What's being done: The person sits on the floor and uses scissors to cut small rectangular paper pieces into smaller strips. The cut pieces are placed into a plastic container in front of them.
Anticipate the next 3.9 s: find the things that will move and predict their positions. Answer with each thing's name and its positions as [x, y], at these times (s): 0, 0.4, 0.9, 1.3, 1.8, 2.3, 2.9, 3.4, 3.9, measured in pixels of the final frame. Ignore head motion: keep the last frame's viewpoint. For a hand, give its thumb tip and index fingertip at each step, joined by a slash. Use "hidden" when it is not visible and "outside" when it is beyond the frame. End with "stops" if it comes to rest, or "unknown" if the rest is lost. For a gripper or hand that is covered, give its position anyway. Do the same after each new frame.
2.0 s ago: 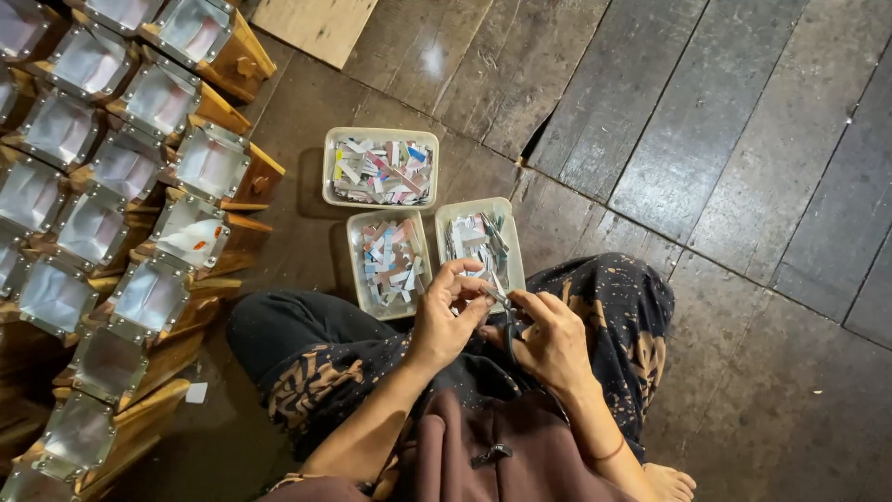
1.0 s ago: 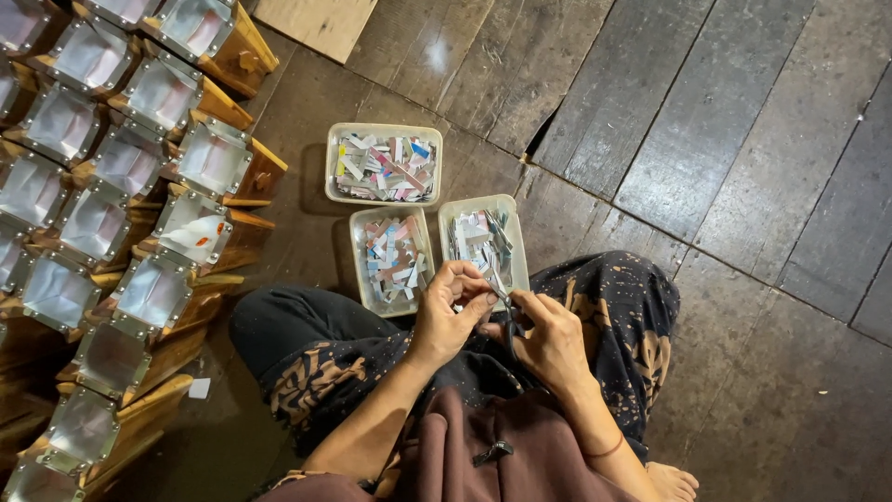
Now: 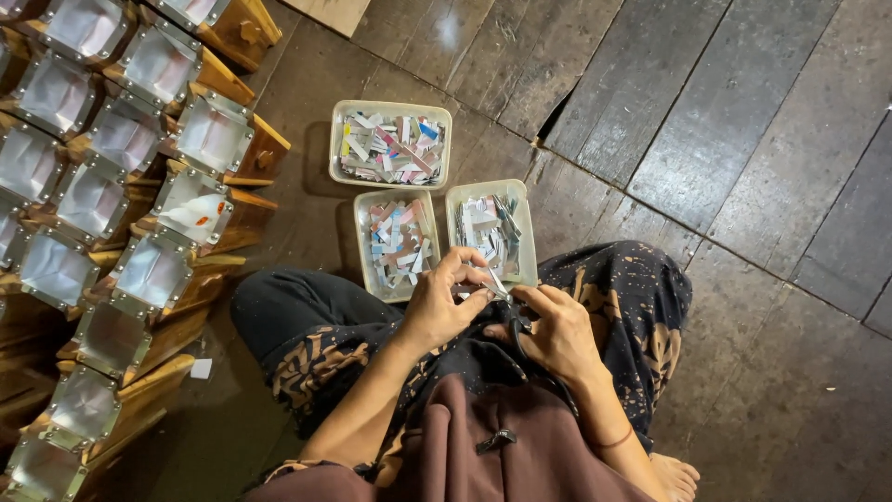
left hand: [487, 294]/[482, 267] [488, 292]/[483, 267] [469, 264]/[455, 260] [481, 275]/[475, 267] [484, 288]/[469, 277] [485, 289]/[467, 279] [487, 286]/[469, 271] [477, 296]/[467, 275] [479, 299]/[470, 278]
right hand: [509, 328]/[508, 292] [497, 328]/[501, 294] [486, 315]/[497, 294] [478, 317]/[491, 287] [489, 317]/[493, 287] [498, 316]/[493, 287] [488, 318]/[499, 289] [502, 322]/[498, 291] [509, 330]/[499, 293]

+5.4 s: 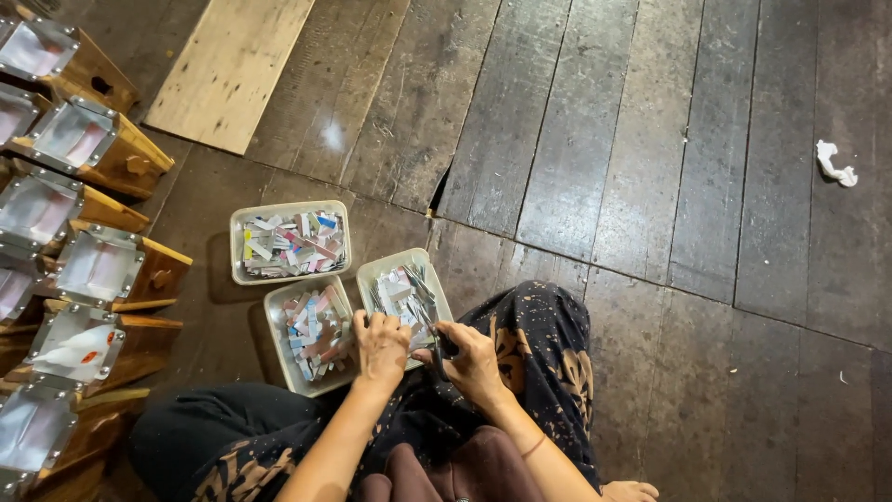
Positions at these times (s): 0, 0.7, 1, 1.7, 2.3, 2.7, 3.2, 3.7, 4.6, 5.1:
small brown and white paper strip: hidden [404, 308] [406, 337] [417, 335] [400, 340] [400, 341] [406, 344] [409, 343] [406, 339] [402, 337]
left hand: [403, 338]/[401, 342] [397, 332]/[405, 313] [396, 328]/[388, 322] [412, 336]/[406, 320] [394, 335]/[393, 325] [396, 339]/[397, 331] [401, 342]/[402, 336] [403, 343]/[405, 337] [401, 341]/[400, 330] [397, 339]/[397, 330]
right hand: [416, 353]/[433, 328] [416, 350]/[434, 327] [421, 348]/[432, 325] [414, 364]/[423, 337] [406, 366]/[412, 337] [405, 371]/[417, 326] stops

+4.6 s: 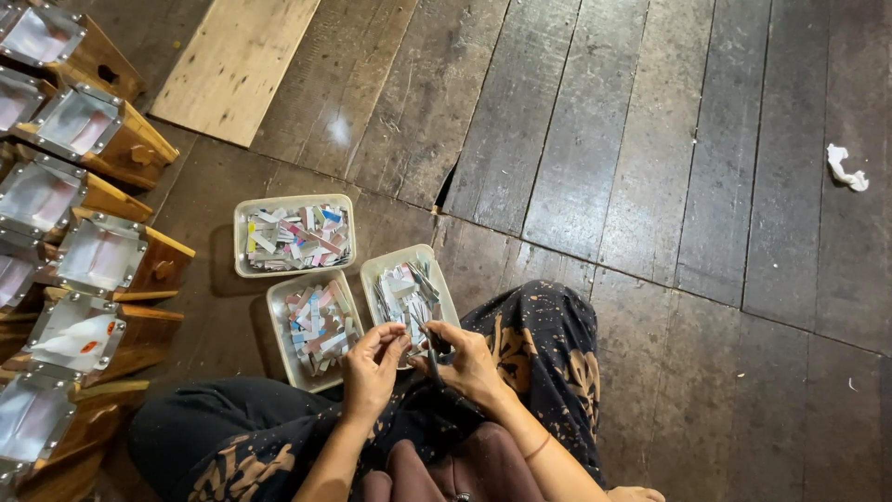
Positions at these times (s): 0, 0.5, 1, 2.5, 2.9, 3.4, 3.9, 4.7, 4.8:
left hand: [407, 338]/[406, 327] [402, 336]/[402, 327] [403, 336]/[404, 328] [405, 338]/[405, 334] [407, 337]/[407, 334] [405, 335]/[405, 328] [396, 343]/[383, 326] stops
right hand: [413, 363]/[423, 327] [413, 364]/[423, 327] [414, 362]/[424, 328] [412, 374]/[420, 340] [416, 370]/[416, 339] [415, 362]/[423, 332] [422, 376]/[420, 343] stops

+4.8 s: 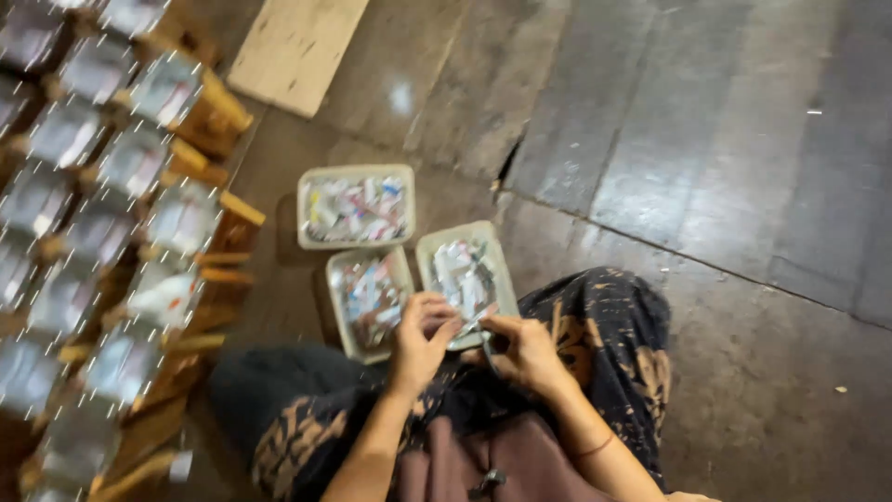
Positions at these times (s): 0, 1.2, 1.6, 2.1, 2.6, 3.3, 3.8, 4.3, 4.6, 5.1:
right hand: [482, 362]/[476, 328] [472, 353]/[484, 317] [472, 358]/[484, 311] [467, 360]/[484, 322] [466, 364]/[479, 323] [465, 369]/[473, 329] [467, 363]/[473, 328] [485, 361]/[469, 327] [479, 360]/[479, 327] [471, 370]/[474, 335]

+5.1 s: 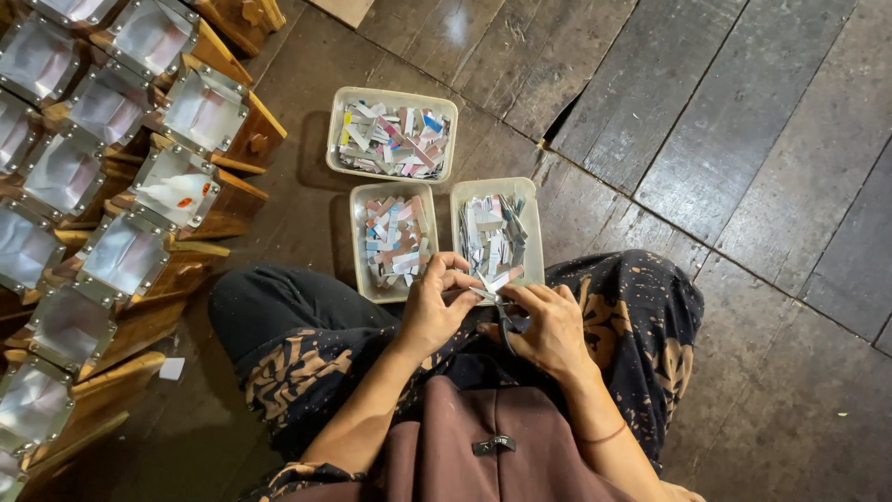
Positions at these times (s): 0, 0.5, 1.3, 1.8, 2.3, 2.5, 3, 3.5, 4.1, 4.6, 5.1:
black-handled scissors: [499, 304] [501, 306] [545, 289] [535, 289] [537, 289] [534, 287] [510, 296] stops
small pinkish paper strip: hidden hidden hidden hidden [496, 249] [505, 277] [492, 276] stops
left hand: [480, 294]/[466, 267] [482, 297]/[468, 274] [426, 253]/[434, 250] [500, 255]/[488, 238] [490, 261]/[497, 248] [486, 284]/[493, 271] [481, 276]/[480, 264] [488, 283]/[492, 276] stops
right hand: [488, 330]/[499, 296] [495, 327]/[501, 295] [516, 288]/[537, 271] [508, 292]/[529, 273] [510, 291]/[529, 273] [507, 296]/[526, 275] [491, 318]/[510, 284] [498, 322]/[505, 286] stops

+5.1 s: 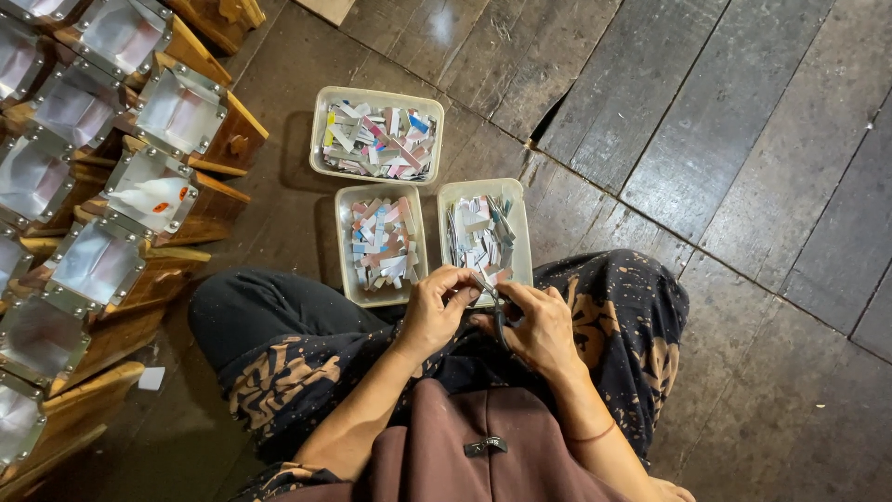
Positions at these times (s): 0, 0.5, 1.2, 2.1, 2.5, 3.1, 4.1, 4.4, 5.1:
left hand: [478, 285]/[482, 282] [482, 285]/[484, 280] [469, 294]/[471, 270] [477, 293]/[473, 273] [469, 267]/[457, 256] [470, 270]/[464, 258] [480, 284]/[466, 263] [483, 287]/[466, 270] [486, 285]/[467, 272]

